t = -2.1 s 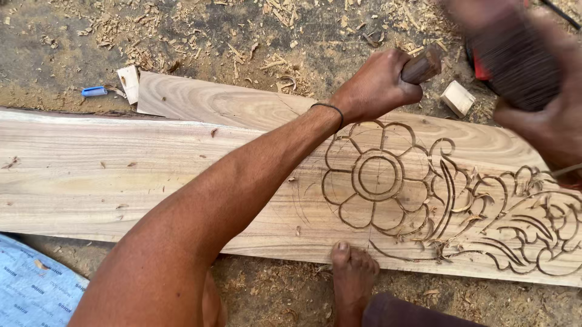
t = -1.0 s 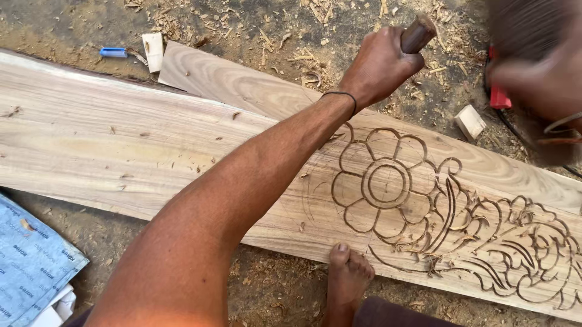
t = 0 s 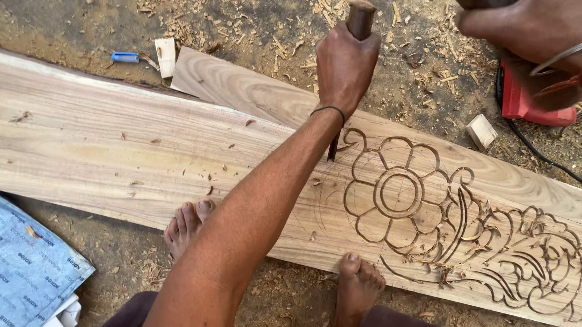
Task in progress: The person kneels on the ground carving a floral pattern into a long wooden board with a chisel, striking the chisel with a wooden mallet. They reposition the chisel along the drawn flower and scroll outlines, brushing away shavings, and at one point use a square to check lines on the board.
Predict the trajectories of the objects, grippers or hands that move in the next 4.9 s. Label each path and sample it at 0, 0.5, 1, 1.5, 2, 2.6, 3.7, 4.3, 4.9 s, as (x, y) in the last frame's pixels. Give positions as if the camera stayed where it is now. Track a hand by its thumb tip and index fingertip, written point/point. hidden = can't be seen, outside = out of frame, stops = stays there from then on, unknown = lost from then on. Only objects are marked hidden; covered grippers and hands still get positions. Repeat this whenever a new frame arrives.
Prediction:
wooden-handled chisel: (360, 21) (371, 2) (433, 86) (446, 130) (455, 146) (457, 146) (457, 88) (443, 71) (423, 57)
dark wooden mallet: (532, 45) (445, 137) (407, 194) (494, 161) (531, 230) (524, 236) (529, 183) (557, 154) (565, 70)
left hand: (368, 39)/(362, 40) outside/(392, 22) (440, 114)/(430, 105) (447, 154)/(435, 147) (446, 168)/(430, 163) (442, 169)/(436, 161) (441, 107)/(441, 102) (433, 91)/(431, 85) (412, 77)/(413, 67)
right hand: (458, 42)/(483, 27) (426, 142)/(443, 130) (390, 206)/(406, 191) (448, 196)/(493, 167) (508, 206)/(580, 175) (530, 213)/(527, 208) (502, 141)/(527, 113) (504, 118)/(542, 60) (497, 98)/(527, 30)

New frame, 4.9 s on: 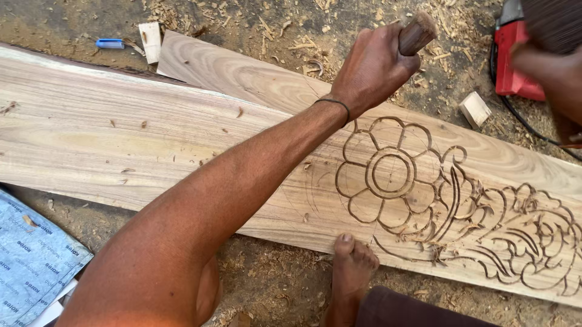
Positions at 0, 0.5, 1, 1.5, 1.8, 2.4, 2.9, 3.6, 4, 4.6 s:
wooden-handled chisel: (415, 35) (397, 34) (378, 34) (378, 30) (367, 26) (335, 20) (321, 22) (277, 25) (291, 22) (301, 11)
dark wooden mallet: (557, 41) (500, 18) outside outside outside outside outside outside (385, 131) (396, 157)
left hand: (404, 57)/(405, 46) (394, 50)/(389, 43) (379, 48)/(373, 43) (376, 48)/(371, 41) (372, 40)/(360, 33) (345, 32)/(333, 26) (331, 28)/(318, 27) (300, 30)/(290, 38) (317, 36)/(307, 41) (336, 9)/(319, 29)
right hand: (489, 74)/(518, 0) (474, 60)/outside (473, 36)/outside (462, 41)/(489, 3) (468, 8)/outside outside (403, 11)/outside (379, 37)/outside (374, 151)/(396, 105) (384, 183)/(407, 149)

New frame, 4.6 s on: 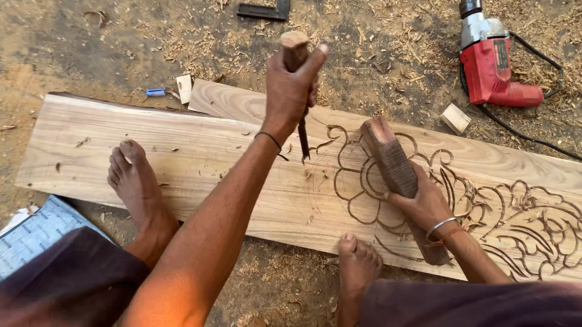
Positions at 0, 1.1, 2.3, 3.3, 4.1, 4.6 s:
wooden-handled chisel: (295, 56) (402, 135) (413, 97) (396, 89) (353, 65) (342, 67)
dark wooden mallet: (398, 173) (497, 201) (480, 107) (442, 75) (483, 44) (387, 44)
left hand: (321, 52)/(311, 68) (410, 156)/(399, 146) (406, 117)/(404, 116) (393, 107)/(390, 102) (355, 77)/(348, 72) (349, 74)/(336, 68)
right hand: (390, 198)/(409, 165) (506, 168)/(513, 168) (469, 148)/(480, 116) (452, 120)/(462, 61) (433, 83)/(442, 31) (418, 80)/(398, 19)

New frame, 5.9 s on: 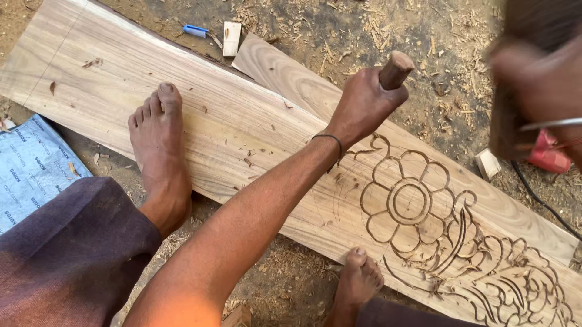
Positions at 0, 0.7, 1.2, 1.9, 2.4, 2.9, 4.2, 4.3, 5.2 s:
wooden-handled chisel: (394, 72) (373, 74) (347, 74) (329, 66) (322, 63) (321, 64) (425, 204) (425, 210) (441, 190)
dark wooden mallet: (527, 59) (476, 30) (402, 22) (366, 4) (353, 30) (369, 25) (451, 258) (456, 253) (495, 213)
left hand: (399, 94)/(388, 101) (386, 87)/(375, 97) (365, 82)/(357, 94) (344, 71)/(340, 83) (334, 70)/(332, 82) (332, 74)/(330, 83) (399, 221)/(400, 211) (407, 226)/(403, 217) (416, 201)/(416, 198)
right hand: (471, 83)/(485, 21) (491, 51)/(510, 17) (429, 56)/(442, 11) (401, 52)/outside (386, 52)/outside (381, 62)/outside (412, 283)/(427, 274) (418, 280)/(441, 270) (472, 249)/(531, 214)

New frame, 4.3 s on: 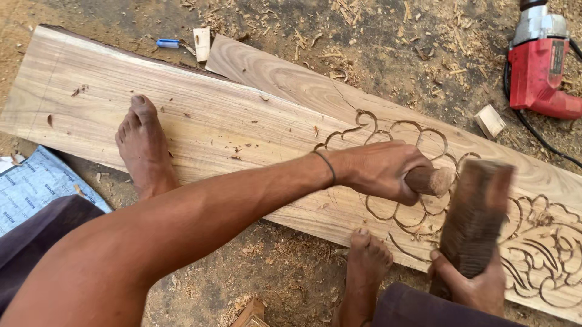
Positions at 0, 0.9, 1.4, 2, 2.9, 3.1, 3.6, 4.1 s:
wooden-handled chisel: (426, 181) (442, 158) (445, 131) (438, 112) (412, 81) (405, 71) (383, 67) (370, 63)
dark wooden mallet: (473, 223) (502, 172) (520, 215) (551, 124) (456, 67) (551, 83) (420, 42) outside
left hand: (409, 200)/(405, 191) (418, 174)/(418, 170) (430, 154)/(432, 148) (424, 132)/(420, 132) (404, 105)/(403, 98) (401, 93)/(395, 94) (386, 86)/(380, 83) (377, 78)/(366, 76)
right hand: (437, 256)/(461, 243) (484, 214)/(540, 166) (496, 189)/(552, 140) (495, 159)/(541, 96) (478, 122)/(497, 45) (476, 108)/(495, 25) (452, 87)/(452, 14) (435, 68)/outside

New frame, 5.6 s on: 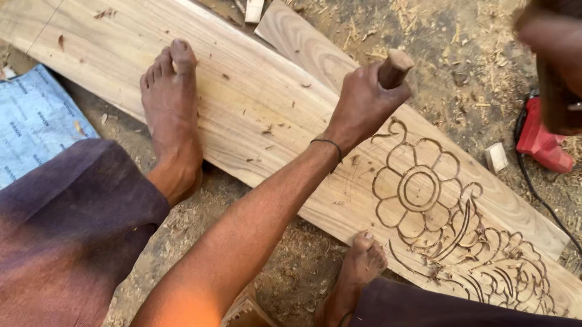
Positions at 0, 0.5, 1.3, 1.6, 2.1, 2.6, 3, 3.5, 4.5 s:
wooden-handled chisel: (393, 70) (386, 80) (366, 77) (362, 86) (367, 88) (364, 91) (359, 99) stops
dark wooden mallet: (557, 64) (411, 44) (407, 24) (380, 48) outside (421, 38) (372, 60) (409, 24) (383, 64)
left hand: (407, 88)/(391, 95) (401, 92)/(387, 102) (383, 86)/(372, 93) (378, 88)/(366, 99) (383, 90)/(372, 89) (381, 95)/(372, 99) (377, 102)/(371, 101) (376, 103)/(365, 103) (380, 110)/(366, 128)
right hand: (451, 72)/(462, 13) (451, 82)/(465, 33) (452, 81)/(445, 7) (457, 50)/(476, 10) (423, 75)/outside (442, 85)/(461, 44) (422, 86)/(425, 32) (434, 79)/(424, 2) (430, 106)/(417, 31)

